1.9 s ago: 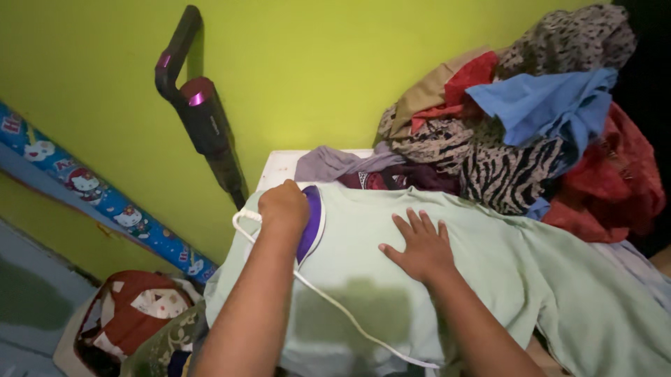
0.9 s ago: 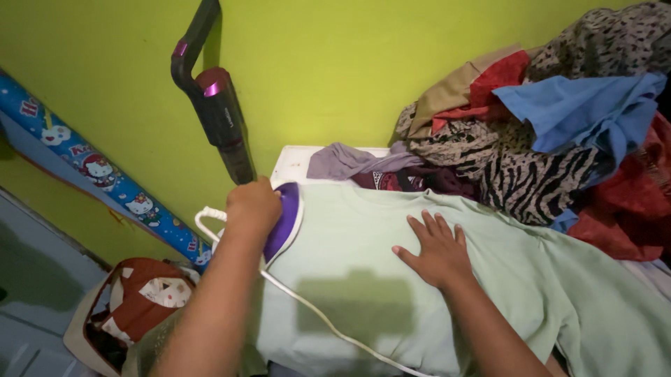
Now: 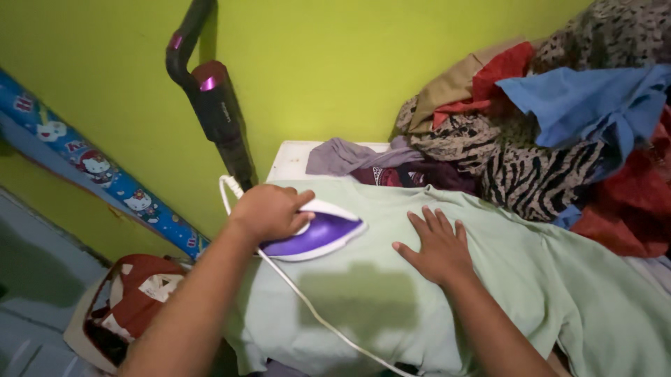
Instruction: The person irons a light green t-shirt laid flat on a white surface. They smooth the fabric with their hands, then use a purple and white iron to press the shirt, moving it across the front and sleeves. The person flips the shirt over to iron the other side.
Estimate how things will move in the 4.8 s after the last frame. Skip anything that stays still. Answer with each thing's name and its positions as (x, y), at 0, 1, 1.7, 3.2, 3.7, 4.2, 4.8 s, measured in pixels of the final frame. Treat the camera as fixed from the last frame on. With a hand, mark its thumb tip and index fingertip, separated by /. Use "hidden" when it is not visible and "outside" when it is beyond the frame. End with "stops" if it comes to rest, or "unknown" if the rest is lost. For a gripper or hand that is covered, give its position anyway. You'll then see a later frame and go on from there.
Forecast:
purple and white iron: (308, 230) (318, 222) (258, 260) (306, 253) (318, 251) (310, 232) (316, 229)
left hand: (309, 214)/(302, 200) (326, 204)/(315, 192) (259, 225)/(241, 224) (309, 237)/(299, 222) (321, 237)/(312, 220) (323, 209)/(306, 203) (328, 204)/(310, 200)

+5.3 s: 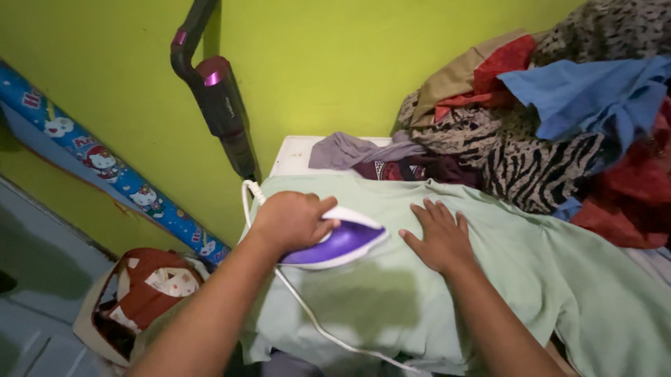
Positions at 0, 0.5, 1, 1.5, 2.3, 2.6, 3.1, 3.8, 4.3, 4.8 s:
purple and white iron: (326, 238) (318, 225) (291, 209) (315, 242) (342, 238) (345, 224) (367, 207) (583, 252) outside outside
left hand: (334, 222)/(322, 209) (327, 202)/(313, 195) (299, 179)/(283, 178) (319, 225)/(308, 211) (356, 217)/(341, 206) (358, 201)/(339, 192) (344, 214)/(341, 198) (578, 355)/(570, 314) (605, 357)/(631, 346) (416, 207)/(408, 196)
right hand: (403, 234)/(416, 205) (403, 236)/(417, 207) (403, 237)/(416, 207) (407, 230)/(417, 207) (427, 217)/(421, 211) (426, 219)/(424, 211) (435, 223)/(433, 217) (606, 314)/(588, 281) outside outside

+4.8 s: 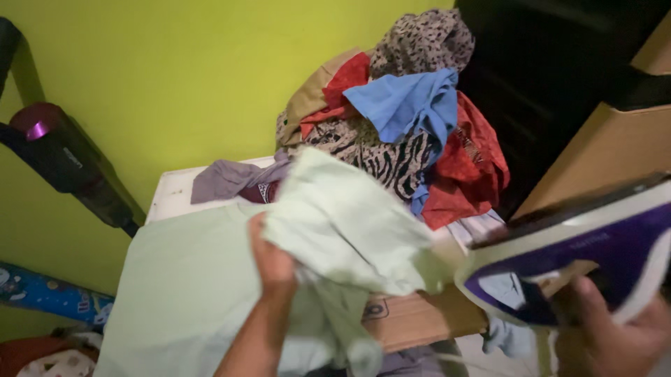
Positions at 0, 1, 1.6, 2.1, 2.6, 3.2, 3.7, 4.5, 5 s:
purple and white iron: (571, 262) (459, 220) (451, 217) (439, 220) stops
light green shirt: (294, 272) (263, 286) (258, 298) (248, 296) (256, 295) (249, 293) (230, 222) (259, 240) (266, 232)
left hand: (284, 221)/(276, 213) (243, 289)/(250, 264) (243, 289)/(250, 267) (337, 326)/(347, 293) (179, 247)/(172, 212) (89, 234)/(86, 228) (59, 137)/(38, 114) (341, 284)/(327, 240) (348, 285)/(332, 237)
right hand: (585, 285)/(595, 275) (468, 222)/(468, 221) (456, 222)/(472, 221) (358, 286)/(363, 252) (275, 271)/(284, 215) (335, 257)/(336, 237) (341, 88)/(336, 70) (335, 141)/(338, 132) (360, 46)/(381, 12)

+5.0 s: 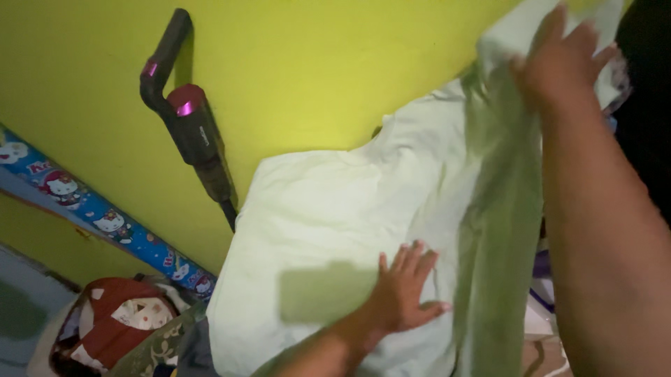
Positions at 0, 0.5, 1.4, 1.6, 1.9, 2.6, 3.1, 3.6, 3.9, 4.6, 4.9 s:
purple and white iron: (542, 288) (542, 288) (596, 276) (565, 265) (329, 280) (315, 289) (315, 289) (313, 283) (313, 270) (316, 273) (305, 234)
light green shirt: (377, 236) (363, 262) (363, 262) (363, 262) (363, 262) (377, 237) (373, 232) (366, 225) stops
left hand: (447, 311)/(436, 254) (483, 333)/(486, 284) (402, 312)/(406, 290) (254, 262)/(256, 253) (224, 269)/(212, 252) (220, 274)/(212, 254) (217, 273)/(211, 253) (222, 271)/(218, 251) (229, 266)/(220, 250) (224, 268)/(216, 247) (222, 266)/(216, 246)
right hand: (519, 51)/(558, 14) (494, 228)/(525, 200) (621, 277)/(619, 276) (557, 278)/(565, 267) (308, 274)/(331, 256) (359, 227)/(378, 213) (366, 132)/(380, 104) (269, 271)/(294, 259) (272, 264)/(300, 253) (273, 269)/(300, 252) (261, 227)/(289, 219)

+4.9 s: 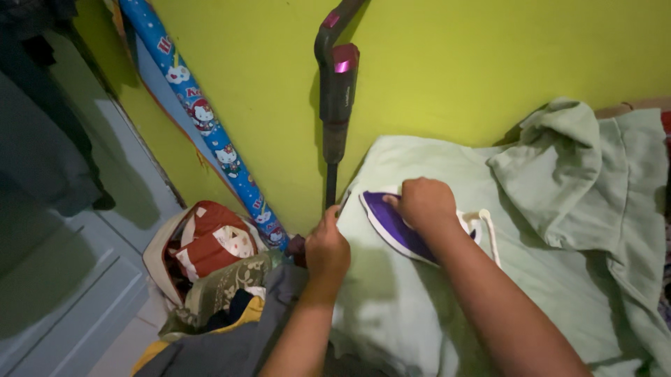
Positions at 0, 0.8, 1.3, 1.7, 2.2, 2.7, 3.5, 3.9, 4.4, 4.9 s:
purple and white iron: (414, 225) (423, 217) (418, 228) (418, 225) (422, 213) (419, 224) (427, 270) (458, 212) (481, 291) (569, 318)
left hand: (335, 228)/(337, 207) (336, 232)/(346, 213) (336, 234)/(347, 218) (336, 233)/(346, 217) (335, 233)/(345, 217) (334, 234)/(344, 219) (337, 233)/(345, 220) (342, 229)/(344, 221) (331, 228)/(339, 218) (394, 232)/(392, 211)
right hand: (384, 203)/(411, 205) (393, 192)/(419, 194) (392, 207)/(419, 203) (390, 205)/(418, 202) (391, 187)/(417, 189) (390, 203)/(417, 200) (401, 255)/(426, 242) (429, 186)/(454, 189) (458, 271)/(488, 263) (542, 279)/(579, 288)

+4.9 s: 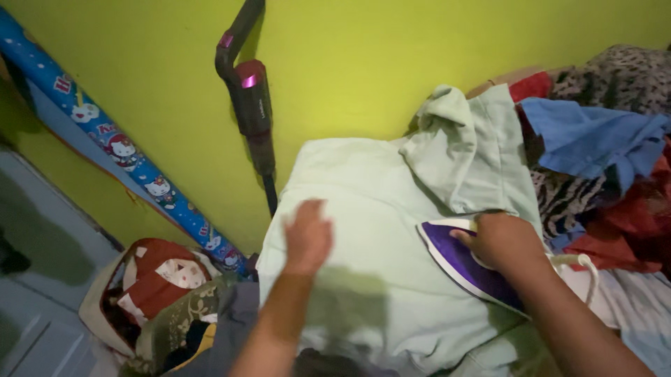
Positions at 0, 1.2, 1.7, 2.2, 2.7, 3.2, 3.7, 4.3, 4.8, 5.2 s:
purple and white iron: (484, 264) (451, 260) (447, 260) (440, 252) (435, 244) (436, 256) (441, 270) (436, 255) (415, 231) (402, 214)
left hand: (328, 225)/(323, 206) (356, 242)/(360, 222) (353, 243)/(360, 223) (350, 244)/(359, 222) (351, 245)/(359, 222) (348, 245)/(358, 223) (349, 245)/(359, 223) (360, 249)/(358, 223) (386, 268)/(355, 224) (382, 267)/(356, 225)
right hand: (452, 236)/(482, 236) (419, 247)/(449, 224) (411, 259)/(439, 228) (402, 247)/(433, 220) (397, 230)/(434, 211) (397, 248)/(431, 224) (397, 264)/(431, 235) (401, 241)/(435, 226) (382, 207)/(409, 203) (372, 192)/(396, 189)

